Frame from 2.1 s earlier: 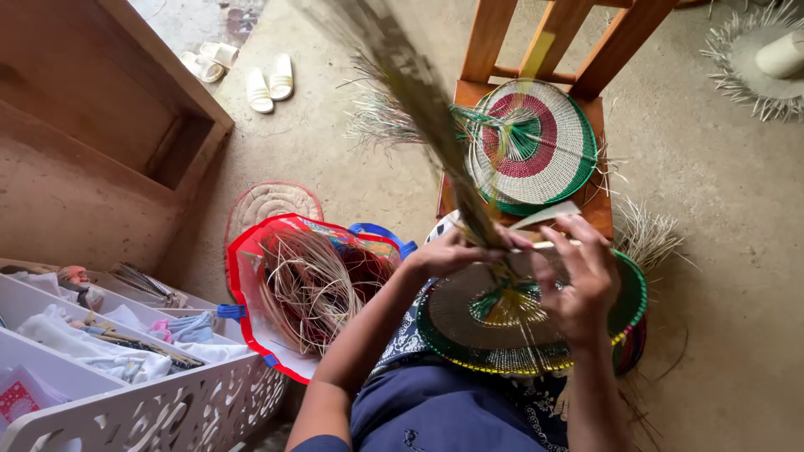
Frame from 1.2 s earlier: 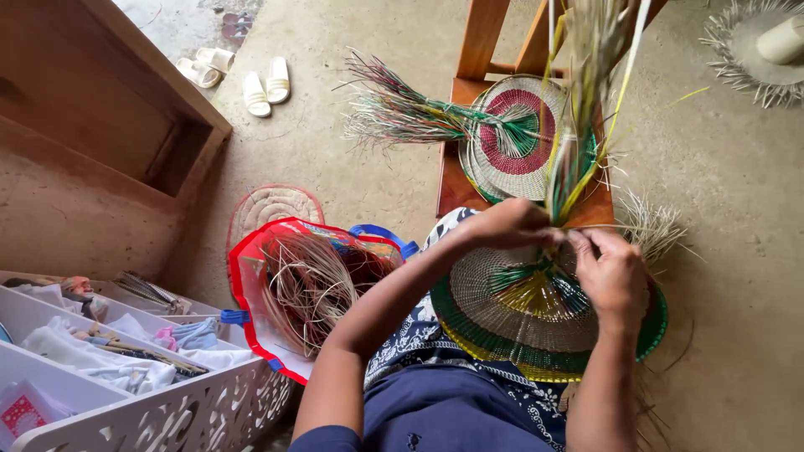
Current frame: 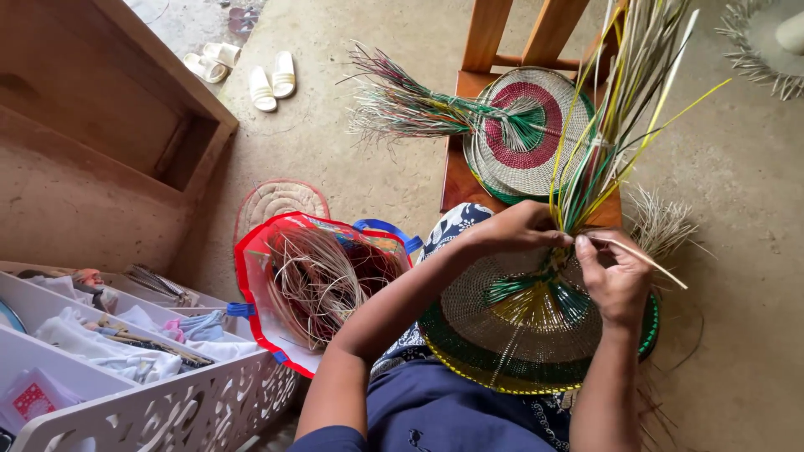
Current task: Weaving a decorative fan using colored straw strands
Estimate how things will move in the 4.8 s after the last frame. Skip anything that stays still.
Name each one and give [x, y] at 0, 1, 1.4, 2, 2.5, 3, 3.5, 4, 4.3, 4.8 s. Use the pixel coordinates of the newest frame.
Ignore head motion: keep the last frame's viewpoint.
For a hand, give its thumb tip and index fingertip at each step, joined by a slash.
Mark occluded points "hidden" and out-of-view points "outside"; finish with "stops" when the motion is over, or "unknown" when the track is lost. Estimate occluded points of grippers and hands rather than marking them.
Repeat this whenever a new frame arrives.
woven straw fan with green and yellow rim: [546, 284] [540, 279] [536, 279] [526, 281] [530, 288] [538, 288] [536, 286] [538, 289] stops
left hand: [568, 242]/[563, 239] [560, 235]/[554, 235] [551, 241]/[546, 235] [526, 234]/[530, 225] [538, 215]/[522, 175] [547, 177]/[544, 172] [539, 160]/[568, 127] [546, 174]/[556, 138] [543, 189]/[552, 179] [536, 178]/[531, 178]
right hand: [577, 238]/[575, 241] [571, 233]/[572, 226] [593, 222]/[595, 230] [593, 234]/[582, 233] [555, 237]/[553, 237] [566, 243]/[560, 244] [566, 246]/[563, 246] [566, 246]/[560, 244] [571, 247]/[564, 247] [577, 250]/[570, 249]

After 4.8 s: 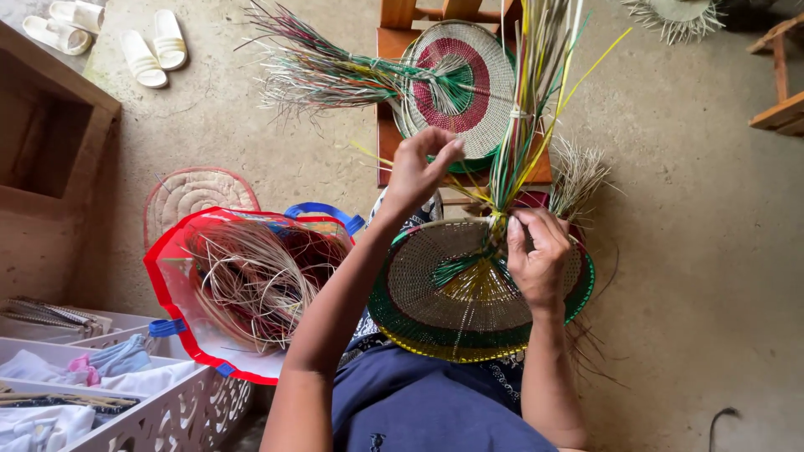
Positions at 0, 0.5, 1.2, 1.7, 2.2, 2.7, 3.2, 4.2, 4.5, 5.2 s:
woven straw fan with green and yellow rim: [486, 261] [482, 262] [497, 275] [502, 277] [497, 277] [490, 277] [492, 277] [517, 289] [505, 284] [501, 288]
left hand: [466, 146]/[461, 145] [458, 160]/[463, 110] [509, 239]/[513, 223] [515, 245]/[519, 228] [512, 235]/[517, 219] [505, 234]/[499, 225] [507, 241]/[502, 217] [519, 242]/[522, 208] [504, 210]/[517, 197] [500, 229]/[504, 212]
right hand: [514, 217]/[507, 216] [512, 216]/[506, 213] [540, 167]/[564, 145] [599, 163]/[592, 166] [582, 195]/[586, 197] [748, 401]/[701, 322] [564, 254]/[557, 237] [611, 296]/[621, 266] [553, 291]/[548, 262] [491, 186]/[518, 135]

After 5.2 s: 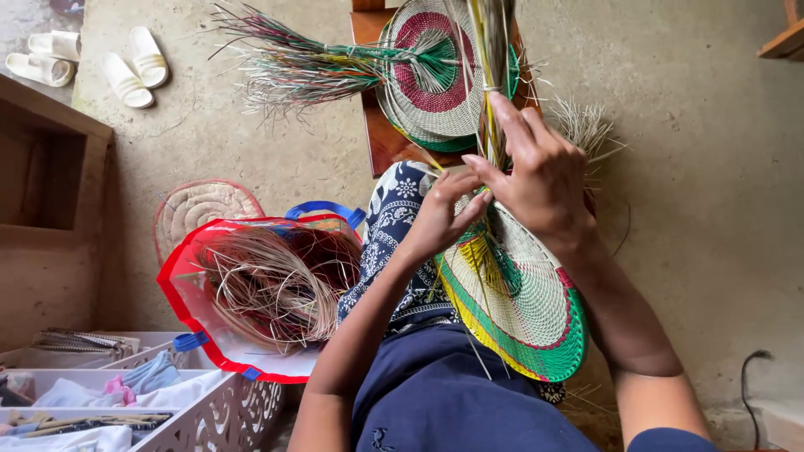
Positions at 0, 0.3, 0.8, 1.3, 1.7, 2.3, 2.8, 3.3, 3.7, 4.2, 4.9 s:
woven straw fan with green and yellow rim: [498, 257] [498, 259] [478, 254] [452, 233] [456, 233] [467, 225] [467, 225] [470, 225] [475, 229] [474, 231] [461, 228]
left hand: [490, 198]/[493, 180] [493, 197]/[497, 181] [472, 181]/[477, 177] [462, 166]/[485, 164] [464, 170]/[462, 190] [468, 177]/[483, 160] [468, 176]/[480, 161] [470, 178]/[481, 165] [489, 177]/[480, 177] [490, 170]/[471, 181] [465, 156]/[462, 169]
right hand: [472, 155]/[491, 97] [477, 150]/[485, 136] [529, 309]/[502, 270] [509, 174]/[501, 160] [496, 123]/[496, 104] [475, 126]/[483, 122] [480, 158]/[483, 155] [482, 146]/[486, 146] [524, 121]/[526, 129] [538, 142]/[540, 153] [615, 151]/[623, 153]

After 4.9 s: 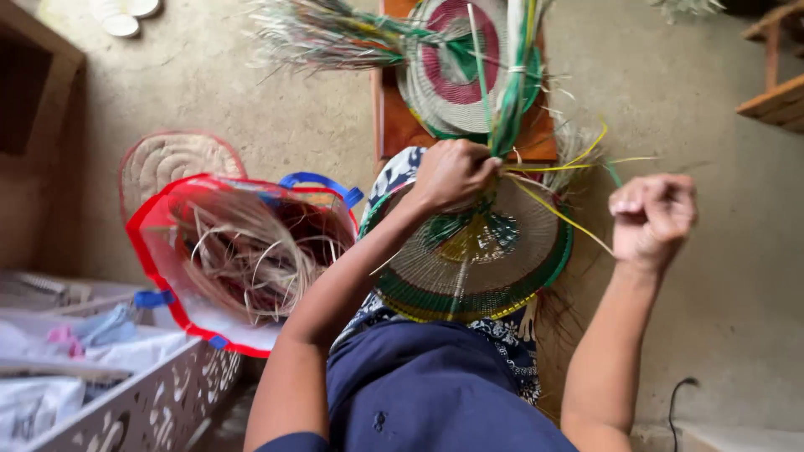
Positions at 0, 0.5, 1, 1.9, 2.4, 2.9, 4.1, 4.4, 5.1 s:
woven straw fan with green and yellow rim: [475, 226] [492, 221] [487, 222] [489, 224] [494, 227] [492, 222] [497, 226] [494, 226] [486, 220]
left hand: [496, 155]/[488, 167] [497, 163]/[499, 165] [502, 172]/[504, 173] [498, 169]/[506, 169] [500, 180]/[515, 166] [508, 176]/[515, 171] [510, 182]/[521, 171] [510, 181]/[520, 173] [505, 172]/[510, 165]
right hand: [647, 181]/[655, 184] [374, 245]/[355, 241] [505, 111]/[508, 111] [508, 163]/[512, 164] [545, 120]/[538, 101] [519, 174]/[513, 164] [553, 124]/[549, 114] [524, 122]/[536, 113] [532, 188]/[519, 187]

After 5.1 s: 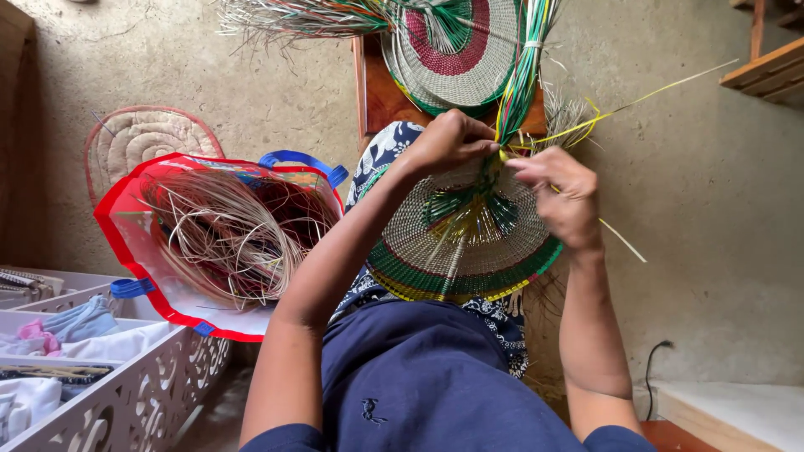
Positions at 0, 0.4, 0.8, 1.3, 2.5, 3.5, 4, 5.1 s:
woven straw fan with green and yellow rim: [474, 203] [475, 211] [477, 213] [478, 213] [491, 239] [430, 205] [449, 212] [492, 210]
left hand: [492, 153]/[497, 145] [490, 154]/[496, 146] [495, 166]/[499, 152] [508, 164]/[507, 151] [492, 178]/[508, 165] [437, 143]/[457, 125] [463, 163]/[472, 148] [535, 165]/[534, 137]
right hand: [520, 169]/[506, 169] [500, 210]/[495, 210] [512, 183]/[529, 168] [507, 208]/[520, 199] [565, 259]/[563, 261] [462, 228]/[454, 215] [457, 212]/[456, 214] [518, 167]/[539, 139]

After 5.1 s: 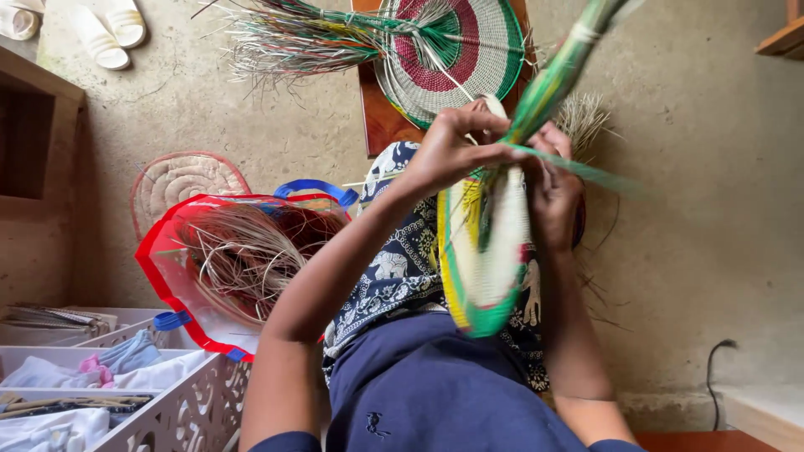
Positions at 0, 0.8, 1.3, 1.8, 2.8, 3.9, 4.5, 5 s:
woven straw fan with green and yellow rim: [486, 213] [514, 225] [514, 226] [516, 230] [497, 225] [451, 209] [468, 157] [482, 172]
left hand: [521, 165]/[518, 138] [558, 175]/[533, 168] [557, 179]/[539, 170] [564, 172]/[538, 174] [518, 143]/[515, 149] [479, 153]/[497, 151] [297, 250]/[299, 244] [232, 246]/[233, 245]
right hand: [509, 168]/[526, 138] [636, 176]/[631, 172] [571, 156]/[569, 155] [640, 154]/[639, 151] [563, 211]/[548, 193] [443, 140]/[434, 128] [446, 60]/[455, 79] [442, 115]/[453, 113]

